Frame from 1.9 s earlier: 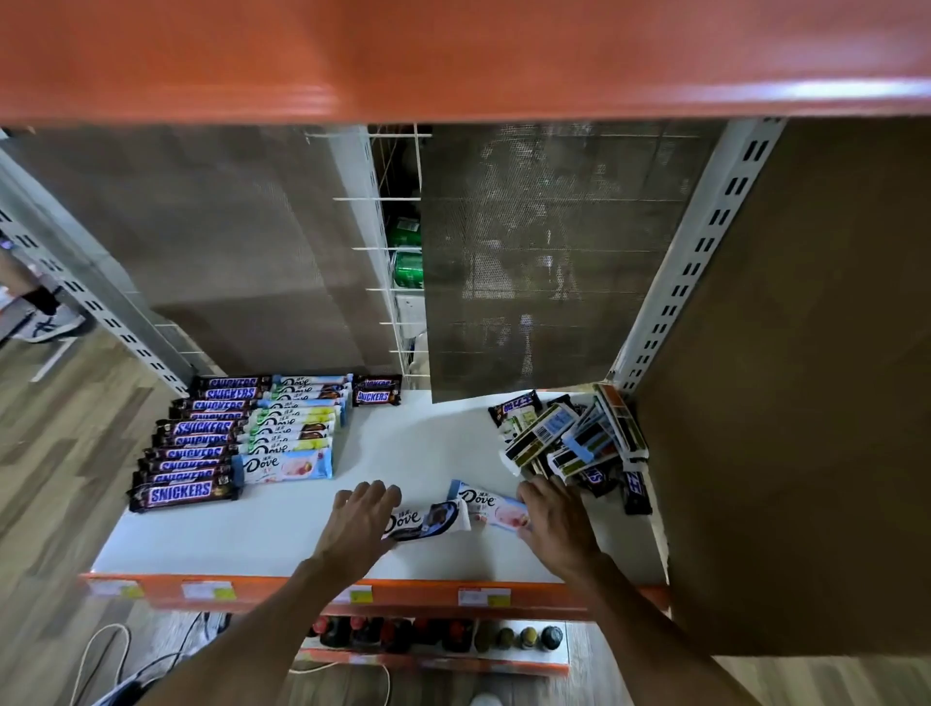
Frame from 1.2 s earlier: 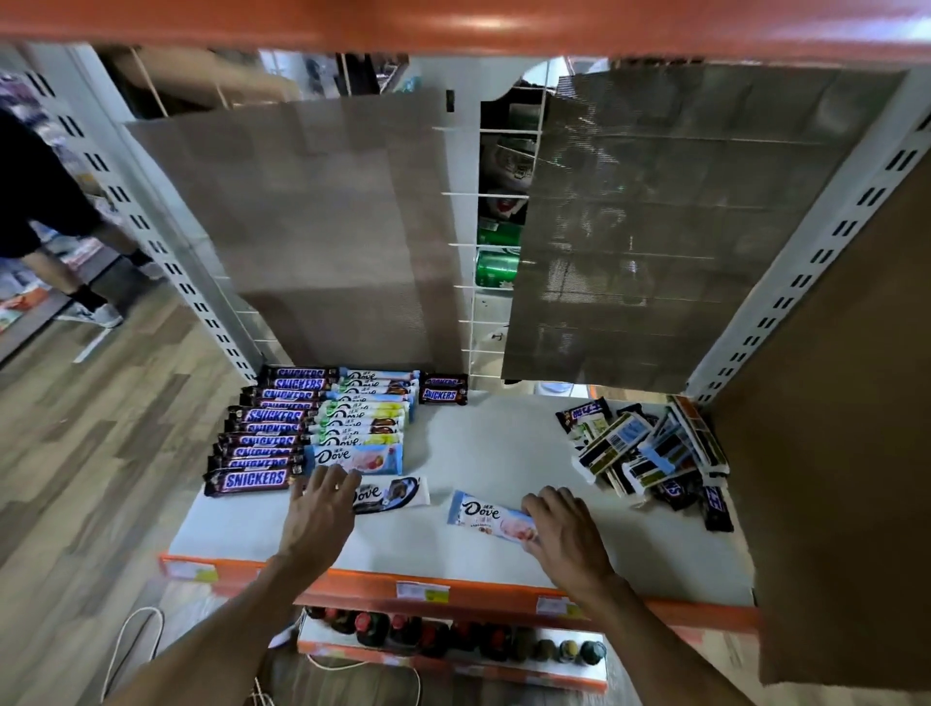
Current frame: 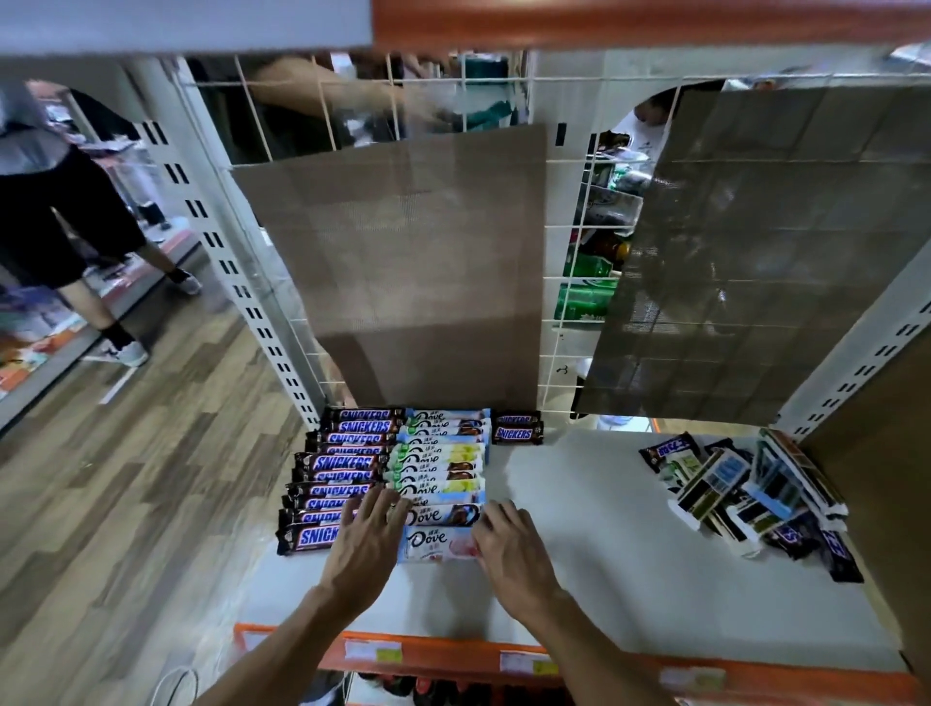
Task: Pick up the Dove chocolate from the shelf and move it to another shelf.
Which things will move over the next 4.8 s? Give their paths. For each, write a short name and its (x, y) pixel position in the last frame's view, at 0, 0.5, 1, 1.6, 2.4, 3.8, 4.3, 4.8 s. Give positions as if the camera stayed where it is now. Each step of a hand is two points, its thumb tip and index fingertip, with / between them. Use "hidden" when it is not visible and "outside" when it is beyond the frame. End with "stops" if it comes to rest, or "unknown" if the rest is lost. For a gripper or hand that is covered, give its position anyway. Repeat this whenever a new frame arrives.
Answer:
light blue and pink Dove bar: (442, 543) (423, 530) (426, 530) (441, 534) stops
white and dark blue Dove bar: (710, 485) (710, 485) (710, 485) (710, 485) (710, 485) (710, 485) (676, 519) (665, 528)
light blue and pink Dove bar: (762, 509) (762, 509) (762, 509) (762, 509) (762, 509) (762, 509) (741, 518) (746, 575)
left hand: (375, 560)/(402, 510) (357, 585)/(378, 520) (361, 582)/(379, 524) (441, 571)/(429, 514) (640, 624)/(627, 539) (737, 570)/(714, 508) (669, 630)/(652, 584) (654, 629)/(672, 558)
right hand: (487, 589)/(478, 554) (468, 558)/(461, 539) (459, 555)/(442, 538) (485, 562)/(492, 511) (689, 623)/(710, 544) (760, 547)/(769, 493) (740, 621)/(758, 570) (752, 610)/(744, 552)

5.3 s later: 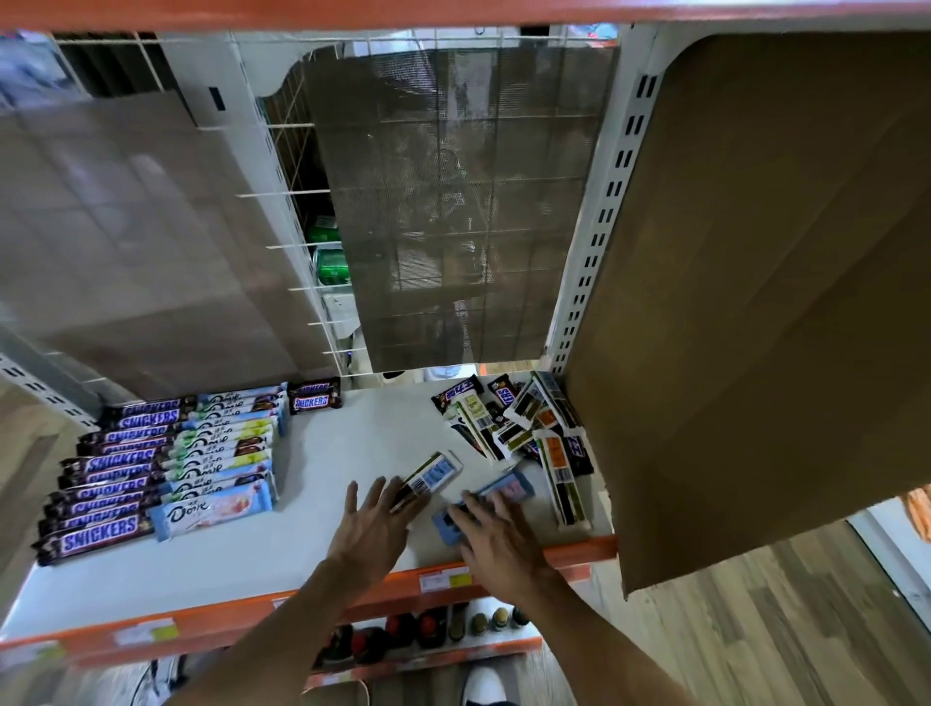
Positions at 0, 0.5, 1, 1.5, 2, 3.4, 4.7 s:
white and dark blue Dove bar: (425, 480) (401, 492) (384, 503) (384, 503) (373, 511) (346, 536) (228, 514)
light blue and pink Dove bar: (484, 505) (456, 521) (450, 502) (451, 500) (473, 504) (429, 510) (275, 543)
left hand: (382, 570)/(413, 509) (361, 573)/(368, 522) (365, 507)/(368, 485) (365, 516)/(351, 498) (325, 600)/(372, 519) (302, 581)/(312, 533) (176, 546)/(190, 511)
right hand: (463, 573)/(459, 528) (487, 525)/(473, 497) (472, 509)/(467, 496) (469, 513)/(474, 483) (495, 507)/(448, 475) (471, 550)/(460, 505) (317, 566)/(301, 531)

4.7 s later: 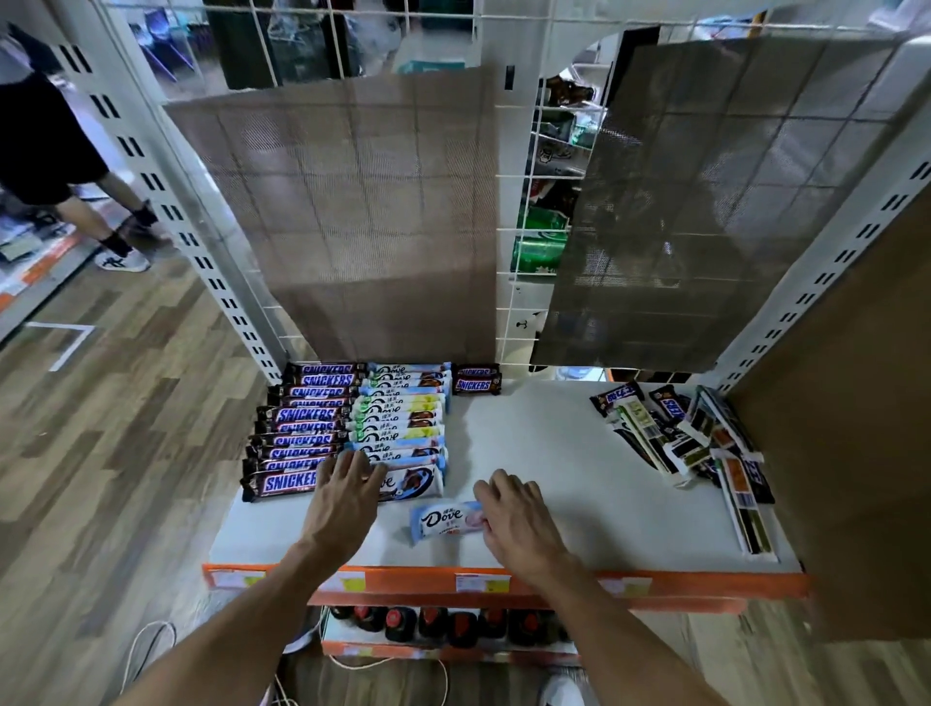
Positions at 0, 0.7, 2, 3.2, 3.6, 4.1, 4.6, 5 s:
light blue and pink Dove bar: (451, 518) (396, 495) (387, 492) stops
white and brown Dove bar: hidden hidden hidden (705, 445) (705, 445) (695, 452) (569, 497) (564, 499)
white and brown Dove bar: (742, 502) (742, 502) (742, 502) (742, 502) (736, 492) (712, 495) (631, 507) (626, 509)
left hand: (359, 504)/(376, 474) (344, 527)/(360, 474) (445, 513)/(442, 454) (696, 514)/(693, 465) (697, 512)/(698, 477) (660, 511)/(676, 491) (534, 542)/(534, 535) (529, 568)/(531, 512)
right hand: (493, 549)/(484, 511) (423, 515)/(427, 487) (488, 516)/(499, 462) (739, 542)/(766, 485) (725, 557)/(747, 510) (732, 572)/(738, 521) (673, 579)/(662, 531) (663, 576)/(666, 541)

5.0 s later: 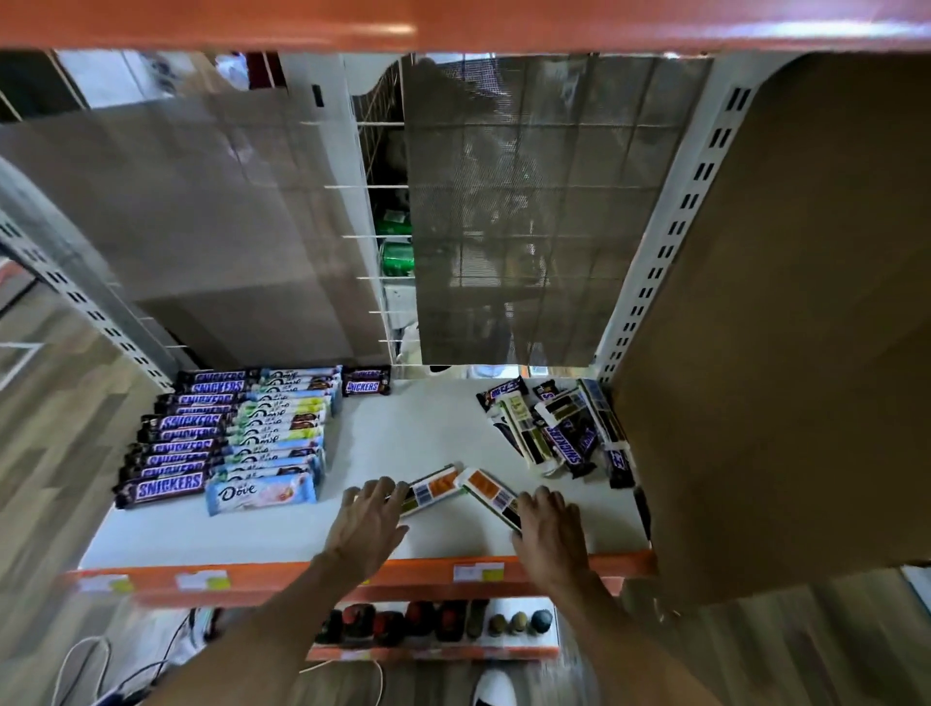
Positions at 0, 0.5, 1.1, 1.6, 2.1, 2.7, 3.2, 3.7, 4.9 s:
white and brown Dove bar: (428, 491) (423, 484) (418, 487) (409, 496) (408, 506) (406, 506) (370, 514) (289, 523) (286, 493)
white and brown Dove bar: (495, 498) (505, 485) (510, 487) (508, 486) (495, 493) (483, 492) (460, 502) (389, 519) (307, 516)
left hand: (393, 558)/(397, 505) (395, 504)/(397, 500) (397, 509)/(383, 498) (380, 562)/(405, 485) (370, 534)/(399, 495) (357, 552)/(378, 505) (329, 539)/(340, 508) (237, 562)/(266, 505) (240, 512)/(253, 491)
right hand: (520, 560)/(525, 527) (525, 508)/(524, 490) (524, 509)/(533, 483) (518, 509)/(531, 481) (527, 535)/(527, 502) (515, 540)/(512, 499) (493, 548)/(486, 503) (422, 557)/(410, 518) (333, 559)/(322, 513)

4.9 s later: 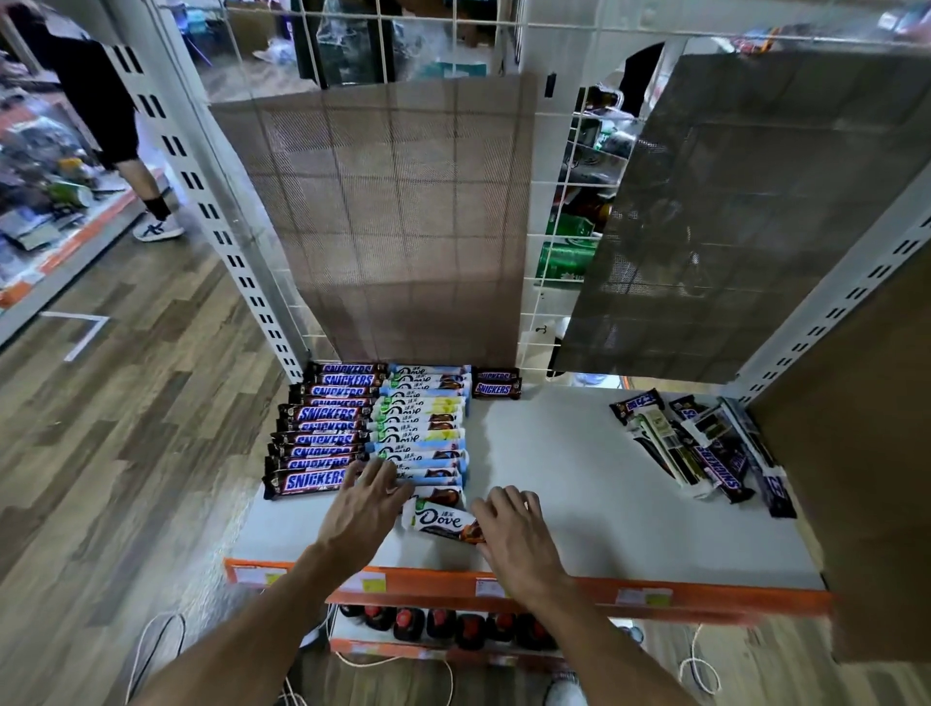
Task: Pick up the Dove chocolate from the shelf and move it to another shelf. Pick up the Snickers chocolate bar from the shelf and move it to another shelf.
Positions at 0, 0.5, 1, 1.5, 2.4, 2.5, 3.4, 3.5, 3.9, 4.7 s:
white and brown Dove bar: (429, 496) (420, 494) (407, 494) stops
white and brown Dove bar: (445, 521) (427, 514) (407, 511) (404, 508) (389, 509) stops
Snickers bar: (720, 470) (720, 470) (720, 470) (720, 470) (720, 470) (720, 470) (720, 470) (720, 470) (720, 470) (690, 503)
left hand: (387, 514)/(405, 493) (366, 518)/(386, 490) (354, 535)/(354, 496) (349, 535)/(355, 492) (495, 514)/(485, 455) (521, 518)/(513, 455) (680, 535)/(685, 472) (690, 535)/(693, 475) (732, 535)/(734, 485) (661, 544)/(701, 516)
right hand: (487, 571)/(478, 522) (471, 556)/(457, 516) (449, 537)/(440, 509) (451, 539)/(440, 510) (541, 523)/(553, 462) (573, 526)/(585, 466) (749, 559)/(764, 501) (759, 559)/(772, 506) (746, 555)/(775, 496) (742, 544)/(758, 496)

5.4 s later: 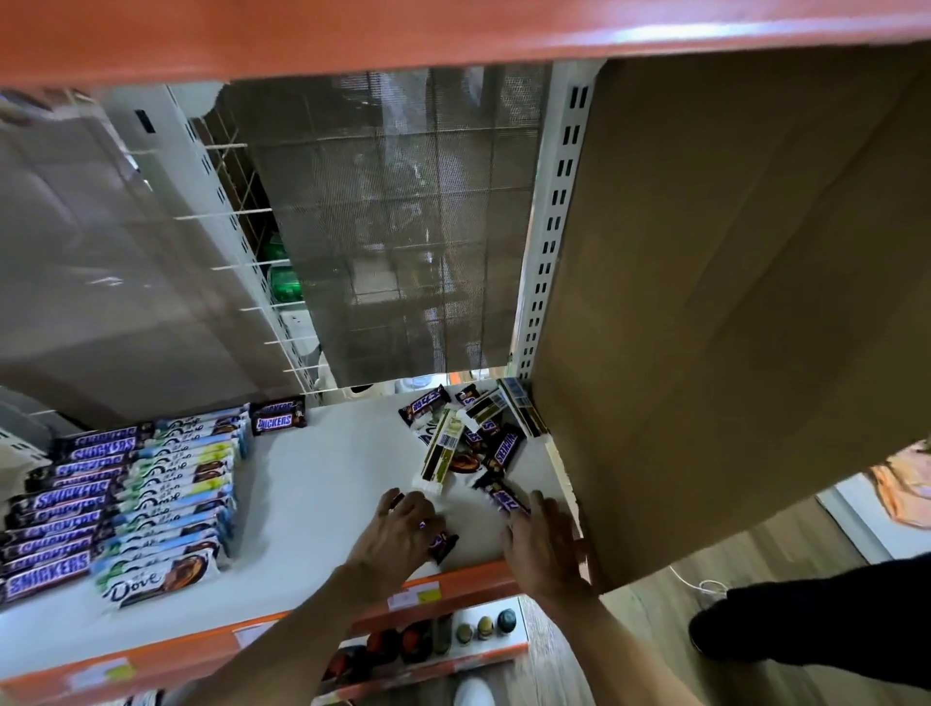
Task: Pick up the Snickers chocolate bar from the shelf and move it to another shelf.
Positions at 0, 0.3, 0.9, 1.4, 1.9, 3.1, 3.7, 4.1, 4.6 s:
Snickers bar: (423, 530) (391, 538) (343, 549) (345, 544) (346, 545) (349, 548) (344, 551) (337, 552) (334, 554)
Snickers bar: (505, 498) (463, 531) (423, 536) (429, 517) (438, 515) (434, 529) (425, 534) stops
left hand: (421, 572)/(435, 542) (360, 600)/(381, 544) (318, 614)/(310, 573) (321, 596)/(316, 569) (321, 589)/(319, 561) (320, 602)/(349, 527) (314, 604)/(321, 554) (319, 615)/(306, 569) (315, 607)/(305, 571)
right hand: (513, 559)/(518, 550) (490, 578)/(483, 532) (449, 581)/(445, 547) (444, 517)/(447, 510) (443, 566)/(459, 533) (432, 525)/(434, 495) (431, 541)/(433, 508) (453, 534)/(442, 509) (436, 547)/(440, 510)

